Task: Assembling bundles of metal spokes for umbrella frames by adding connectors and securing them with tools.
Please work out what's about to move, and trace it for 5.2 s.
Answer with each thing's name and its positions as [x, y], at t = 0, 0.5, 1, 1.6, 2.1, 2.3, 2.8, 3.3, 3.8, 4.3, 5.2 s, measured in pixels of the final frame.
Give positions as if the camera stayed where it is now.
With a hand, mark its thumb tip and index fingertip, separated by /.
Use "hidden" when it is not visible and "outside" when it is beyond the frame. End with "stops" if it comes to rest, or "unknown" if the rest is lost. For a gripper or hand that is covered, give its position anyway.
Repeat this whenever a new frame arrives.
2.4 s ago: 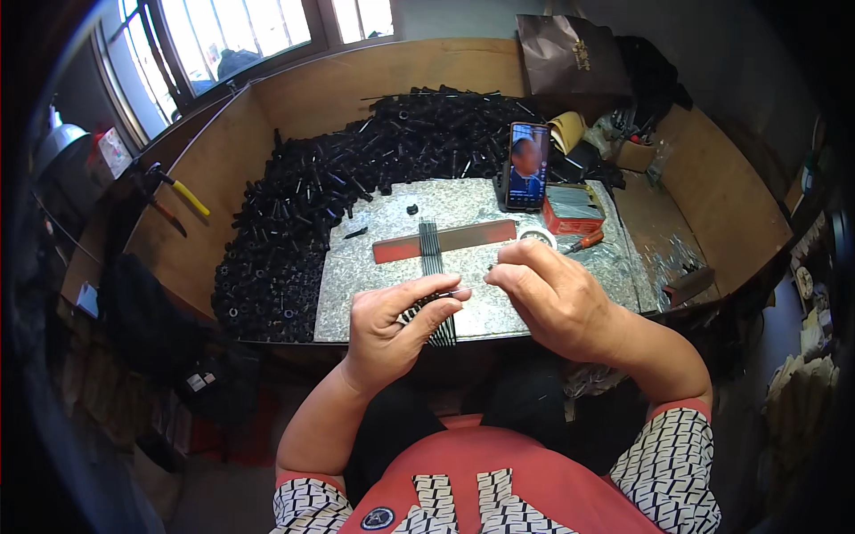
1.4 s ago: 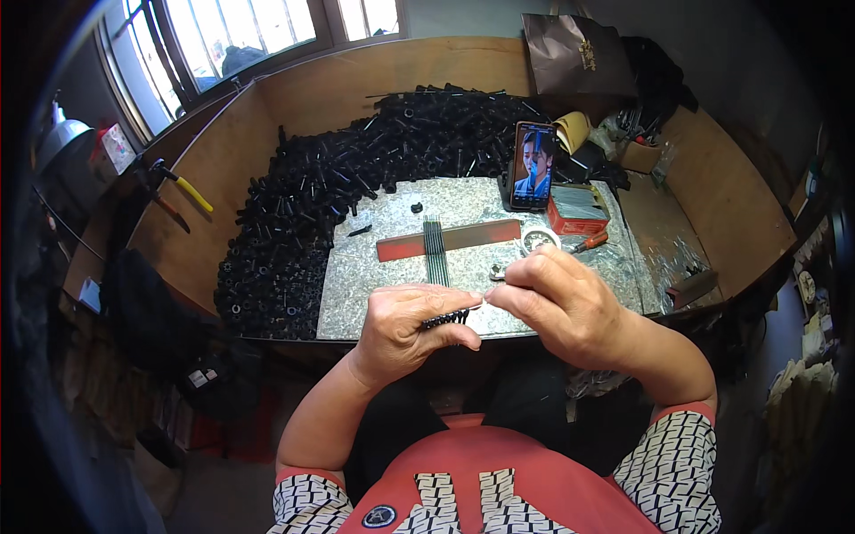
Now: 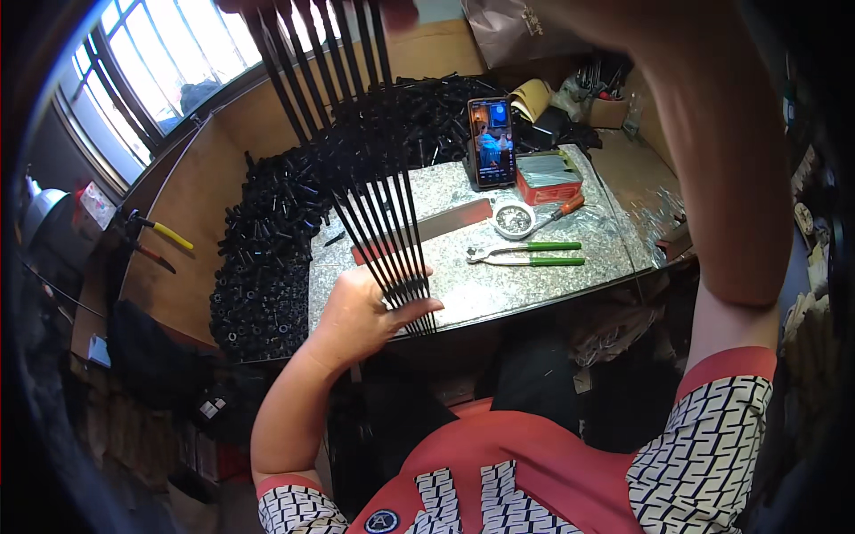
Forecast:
bundle of black umbrella spokes: [363, 167] [290, 215] [391, 329] [487, 277] [474, 286] [459, 318] [451, 319] [434, 357] [474, 350] [459, 342] [449, 341]
thin silver binding wire: hidden hidden [494, 352] [492, 340] [491, 330] [490, 326] [485, 326] [481, 343] hidden hidden [426, 302]
left hand: [437, 306]/[423, 275] [390, 279]/[390, 278] [353, 309]/[365, 311] [423, 327]/[445, 323] [472, 381]/[481, 368] [449, 375]/[459, 359] [413, 342]/[404, 314] [427, 314]/[436, 292] [427, 374]/[374, 275] [408, 307]/[403, 290] [409, 303]/[418, 300]
right hand: outside [385, 413]/[375, 382] [414, 423]/[409, 424] [487, 249]/[471, 265] [447, 341]/[452, 337] [444, 363]/[449, 360] [440, 375]/[445, 364] [440, 389]/[442, 384] [426, 331]/[422, 338] [437, 318]/[436, 325] [430, 323]/[425, 324]

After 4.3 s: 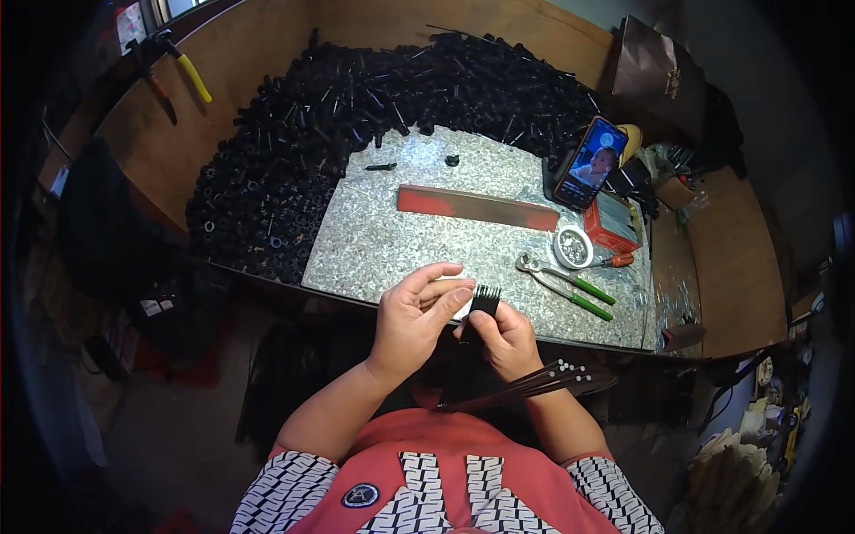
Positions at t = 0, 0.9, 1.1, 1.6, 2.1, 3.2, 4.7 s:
bundle of black umbrella spokes: [484, 347] [481, 345] [475, 343] [483, 339] [477, 345] [465, 347] [468, 346]
small black plastic connector: hidden hidden hidden hidden hidden [430, 264] [453, 267]
left hand: [460, 292]/[457, 269] [463, 288]/[470, 288] [456, 291]/[462, 282] [459, 287]/[464, 288] [319, 172]/[314, 165] [423, 260]/[428, 238] [449, 263]/[459, 242]

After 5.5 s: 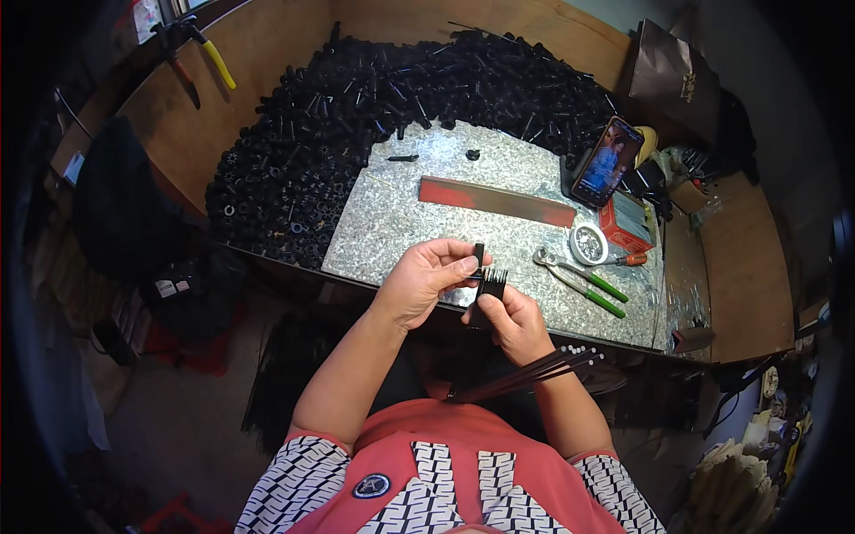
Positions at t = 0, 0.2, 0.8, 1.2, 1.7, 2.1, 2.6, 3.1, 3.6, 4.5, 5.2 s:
bundle of black umbrella spokes: [486, 334] [484, 334] [479, 336] [478, 337] [479, 340] [470, 340] [471, 343] [473, 344] [470, 345] [466, 324] [466, 323]
left hand: [469, 260]/[481, 245] [466, 269]/[480, 256] [471, 281]/[475, 260] [471, 280]/[477, 262] [473, 289]/[483, 270] [464, 284]/[471, 271] [454, 275]/[479, 275] [458, 274]/[489, 275] [458, 272]/[479, 276] [449, 266]/[479, 266] [454, 268]/[483, 267]
right hand: [482, 296]/[471, 297] [482, 296]/[470, 299] [472, 303]/[473, 308] [473, 303]/[478, 310] [476, 304]/[475, 311] [468, 301]/[484, 318] [468, 301]/[481, 317] [473, 297]/[482, 313] [475, 311]/[480, 315] [448, 131]/[449, 125] [454, 137]/[464, 130]

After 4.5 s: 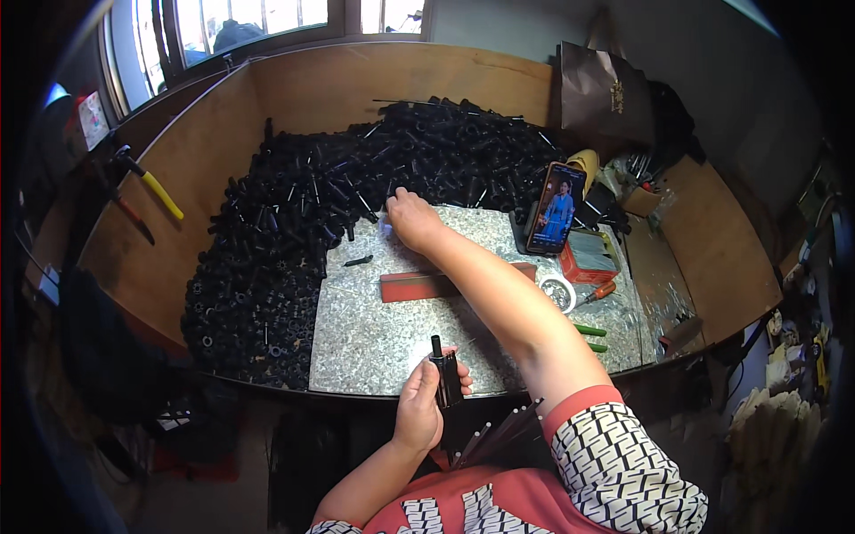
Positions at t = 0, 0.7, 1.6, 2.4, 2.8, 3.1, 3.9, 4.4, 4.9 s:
bundle of black umbrella spokes: [454, 407] [454, 407] [463, 420] [471, 421] stops
small black plastic connector: [437, 350] [441, 350] [452, 352] [470, 357] hidden hidden hidden hidden hidden
black plastic umbrella runner: hidden hidden [452, 298] [467, 323] [469, 327] [461, 331] [462, 340] stops
left hand: [425, 360]/[453, 350] [429, 361]/[457, 351] [442, 364]/[465, 351] [455, 367]/[484, 364] [458, 367]/[485, 365] [455, 366]/[482, 365] [460, 372]/[488, 377] stops
right hand: [395, 217]/[394, 209] [401, 220]/[410, 210] [449, 299]/[441, 267] [468, 323]/[460, 289] [460, 335]/[454, 291] [465, 338]/[445, 297] [453, 352]/[456, 317] stops

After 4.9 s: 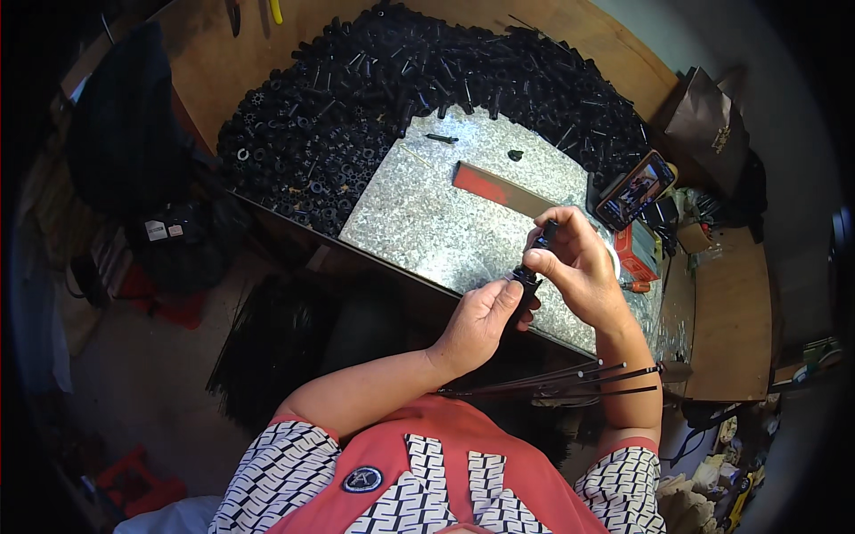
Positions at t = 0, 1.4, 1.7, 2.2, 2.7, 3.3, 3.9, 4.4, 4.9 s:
bundle of black umbrella spokes: [497, 344] [486, 342] [473, 337] [471, 330] [459, 325] [452, 319] [453, 304] [433, 254] [390, 232]
black plastic umbrella runner: [537, 251] [512, 246] [499, 244] [490, 239] [475, 242] [467, 241] [459, 235] [442, 200] [407, 197]
thin silver binding wire: hidden hidden hidden [513, 279] hidden hidden [482, 269] hidden hidden
left hand: [519, 284]/[532, 304] [492, 273]/[515, 289] [479, 271]/[503, 277] [467, 263]/[496, 262] [462, 273]/[491, 273] [454, 265]/[482, 254] [459, 268]/[490, 261] [405, 245]/[438, 226] [420, 238]/[411, 217]
right hand: [524, 256]/[537, 225] [503, 296]/[513, 274] [494, 302]/[507, 275] [485, 298]/[478, 321] [479, 297]/[469, 321] [475, 298]/[468, 325] [467, 293]/[473, 318] [441, 252]/[449, 273] [415, 265]/[434, 276]

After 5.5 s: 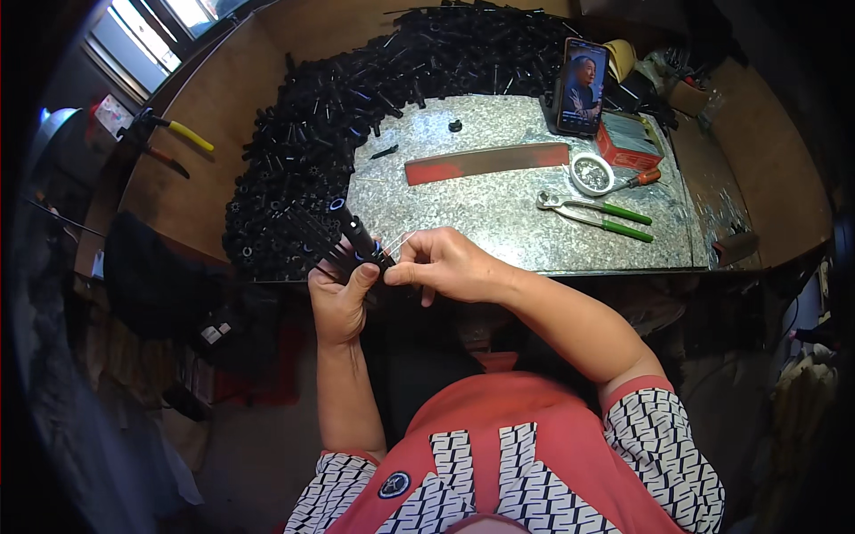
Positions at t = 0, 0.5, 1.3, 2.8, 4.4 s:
bundle of black umbrella spokes: [350, 264] [352, 254] [328, 266] [352, 274] [405, 283]
black plastic umbrella runner: [355, 231] [345, 221] [318, 250] [342, 262] [415, 285]
green-handled pincers: [594, 215] [594, 215] [594, 215] [574, 214] [510, 337]
thin silver binding wire: [394, 244] [385, 236] [366, 266] [398, 263] [434, 291]
left hand: [375, 263]/[366, 240] [384, 252]/[350, 226] [364, 264]/[344, 253] [411, 274]/[401, 281] [460, 326]/[448, 292]
right hand: [387, 276]/[410, 280] [380, 262]/[407, 267] [373, 281]/[391, 282] [591, 232]/[605, 222] [526, 377]/[520, 349]

